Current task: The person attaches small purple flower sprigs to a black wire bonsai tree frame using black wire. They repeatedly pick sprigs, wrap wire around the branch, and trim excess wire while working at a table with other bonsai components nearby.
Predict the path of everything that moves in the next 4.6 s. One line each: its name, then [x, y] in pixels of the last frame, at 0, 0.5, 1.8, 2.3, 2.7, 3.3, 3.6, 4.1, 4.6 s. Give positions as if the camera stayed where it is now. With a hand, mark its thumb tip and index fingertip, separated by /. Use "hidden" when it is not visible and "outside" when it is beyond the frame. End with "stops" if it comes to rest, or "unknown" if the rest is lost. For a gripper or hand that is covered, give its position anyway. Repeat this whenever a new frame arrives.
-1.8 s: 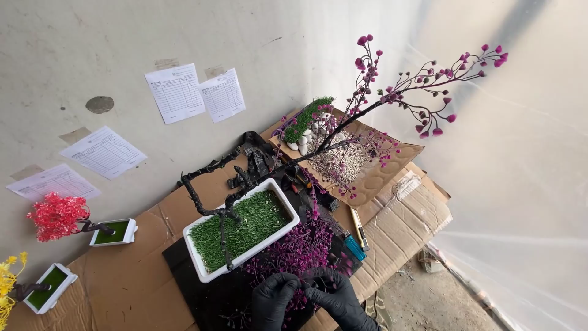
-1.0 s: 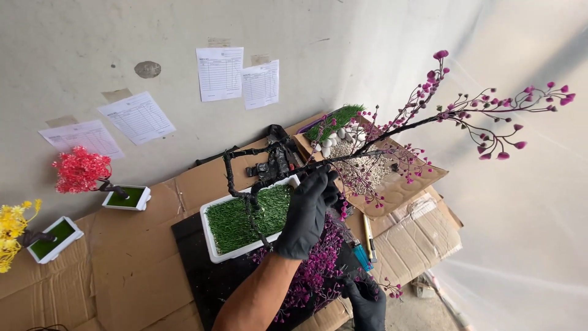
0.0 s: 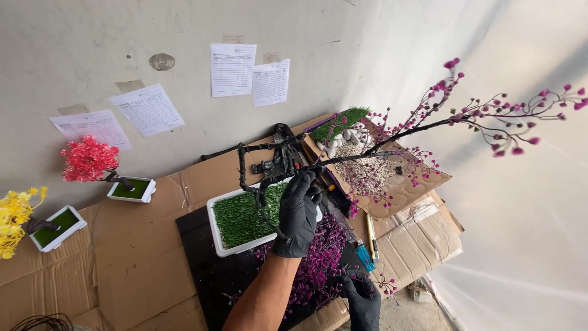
purple flower sprig: [379, 285] [349, 252] [325, 201] [321, 203] [316, 202] stops
left hand: [306, 181]/[306, 172] [289, 178]/[291, 175] [294, 174]/[291, 173] [295, 172]/[293, 170] [291, 174]/[293, 173] [297, 172]/[294, 177] [298, 172]/[293, 178] [292, 174]/[296, 172] [289, 177]/[296, 172]
right hand: [344, 277]/[348, 272] [318, 227]/[320, 224] [298, 181]/[306, 178] [291, 187]/[299, 181] [289, 185]/[297, 180] [290, 183]/[297, 178] [292, 183]/[298, 178] [292, 186]/[299, 180] [294, 189]/[302, 182]

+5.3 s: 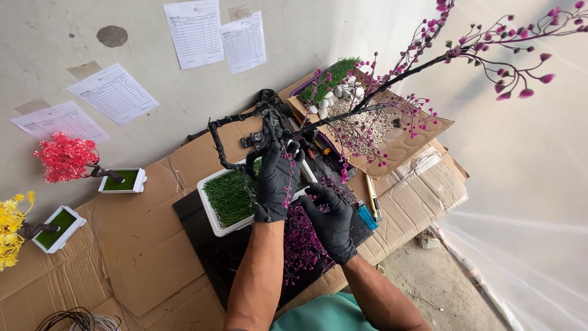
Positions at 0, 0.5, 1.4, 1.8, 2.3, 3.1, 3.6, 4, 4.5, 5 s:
purple flower sprig: [289, 175] [290, 176] [306, 167] [310, 164] [306, 171] [289, 174] stops
purple flower sprig: hidden hidden [227, 276] [227, 276] [227, 276] [227, 276] [227, 276] [228, 277] [249, 270] [167, 276]
left hand: [278, 140]/[278, 135] [281, 146]/[281, 140] [288, 141]/[296, 147] [293, 138]/[297, 147] [287, 148]/[295, 146] [231, 282]/[221, 266] [231, 276]/[234, 260] [233, 274]/[236, 275] [240, 278]/[241, 265] [205, 288]/[206, 279]
right hand: [300, 196]/[309, 185] [309, 206]/[314, 195] [311, 209]/[313, 203] [313, 212]/[313, 205] [311, 213]/[313, 206] [278, 255]/[278, 251] [284, 245]/[277, 246] [259, 265]/[256, 255] [274, 263]/[269, 247] [269, 279]/[264, 267]

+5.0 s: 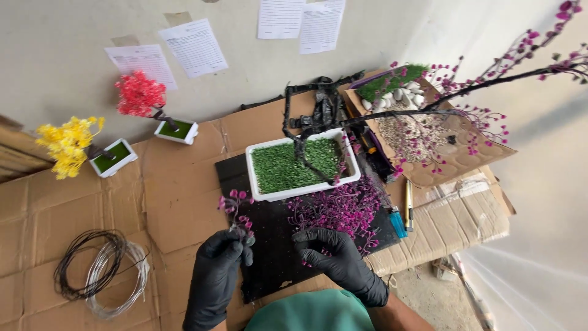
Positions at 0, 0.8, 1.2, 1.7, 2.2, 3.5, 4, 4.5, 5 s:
purple flower sprig: [236, 211] [337, 231] [358, 230] [361, 243] [354, 258] [359, 240] [359, 237] [367, 234] [370, 238]
tangled purple sprig cluster: hidden hidden hidden hidden hidden [312, 227] [308, 222] [291, 233] [274, 232]
purple flower sprig: hidden hidden hidden hidden hidden hidden hidden [278, 210] [247, 215]
left hand: [237, 244]/[240, 236] [310, 234]/[306, 226] [319, 236]/[328, 228] [321, 244]/[323, 240] [271, 257]/[272, 249] [296, 224]/[293, 215] [299, 221]/[294, 222] [277, 226]/[276, 227] [248, 227]/[244, 226]
right hand: [300, 252]/[296, 240] [307, 221]/[307, 214] [330, 224]/[330, 210] [330, 242]/[330, 230] [343, 261]/[340, 254] [328, 252]/[334, 241] [329, 251]/[334, 241] [333, 240]/[339, 238] [312, 254]/[316, 238]

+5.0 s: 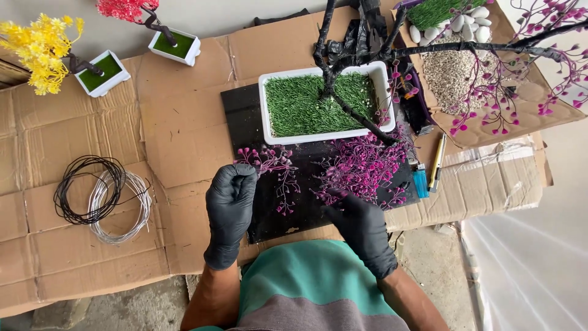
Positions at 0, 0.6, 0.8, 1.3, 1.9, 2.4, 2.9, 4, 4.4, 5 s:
tangled purple sprig cluster: [284, 182] [296, 193] [300, 194] [297, 195] [299, 195] [300, 198] [313, 174] [308, 185] [318, 178] [295, 193]
purple flower sprig: [254, 160] [293, 171] [296, 174] [293, 172] [287, 185] [281, 200] [294, 166] [285, 168] [301, 184] [265, 160]
left hand: [255, 174]/[251, 173] [284, 182]/[286, 177] [293, 187]/[296, 182] [294, 173]/[291, 170] [288, 173]/[288, 172] [276, 171]/[290, 173] [301, 194]/[302, 182] [308, 190]/[305, 186] [314, 204]/[316, 199] [259, 186]/[261, 183]
right hand: [322, 208]/[329, 191] [303, 188]/[305, 179] [308, 185]/[310, 178] [305, 195]/[309, 179] [316, 179]/[309, 171] [319, 184]/[315, 179] [296, 197]/[302, 195] [304, 197]/[308, 194] [313, 206]/[311, 202] [340, 191]/[341, 186]

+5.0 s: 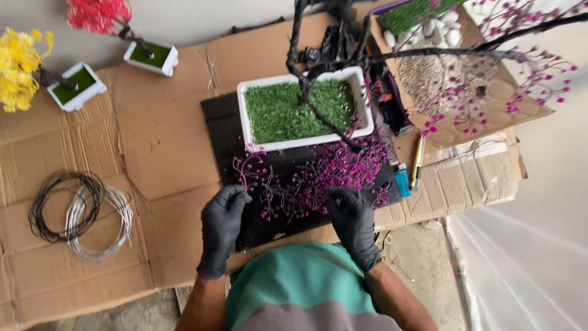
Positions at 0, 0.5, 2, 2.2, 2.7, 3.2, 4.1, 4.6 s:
tangled purple sprig cluster: [285, 198] [285, 198] [304, 191] [306, 189] [296, 179] stops
purple flower sprig: [249, 167] [248, 176] [275, 175] [278, 172] [266, 178] [269, 175] [273, 174] [266, 181]
left hand: [245, 195]/[247, 191] [240, 200]/[242, 192] [295, 200]/[294, 200] [292, 206]/[280, 179] [311, 200]/[305, 183] [291, 192]/[292, 193] [297, 205]/[291, 193] [296, 205]/[294, 201]
right hand: [326, 195]/[327, 190] [287, 187]/[278, 185] [312, 172]/[318, 168] [318, 178]/[324, 169] [306, 196]/[310, 187] [302, 202]/[305, 195] [299, 201]/[300, 201] [295, 203]/[294, 207]

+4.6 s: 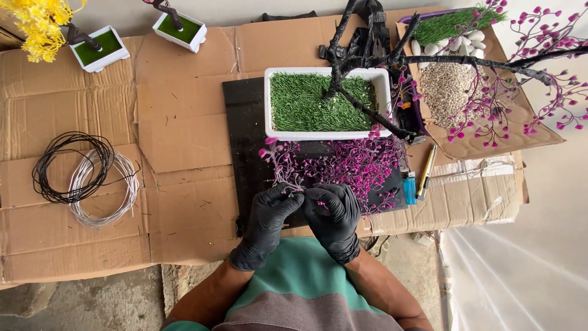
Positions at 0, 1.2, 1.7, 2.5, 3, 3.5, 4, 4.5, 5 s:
purple flower sprig: [282, 164] outside outside outside outside outside outside outside outside
left hand: [308, 193]/[305, 189] outside [390, 6]/[394, 13] [395, 10]/[387, 31] [380, 6]/[386, 10] [375, 21]/[392, 4] [388, 21]/[405, 4] [389, 19]/[406, 1] [391, 18]/[408, 1]
right hand: [308, 189]/[308, 192] [568, 40]/outside outside [436, 10]/outside outside [408, 18]/[411, 21] [409, 14]/[412, 16] [414, 7]/[418, 10] [413, 2]/[413, 11]

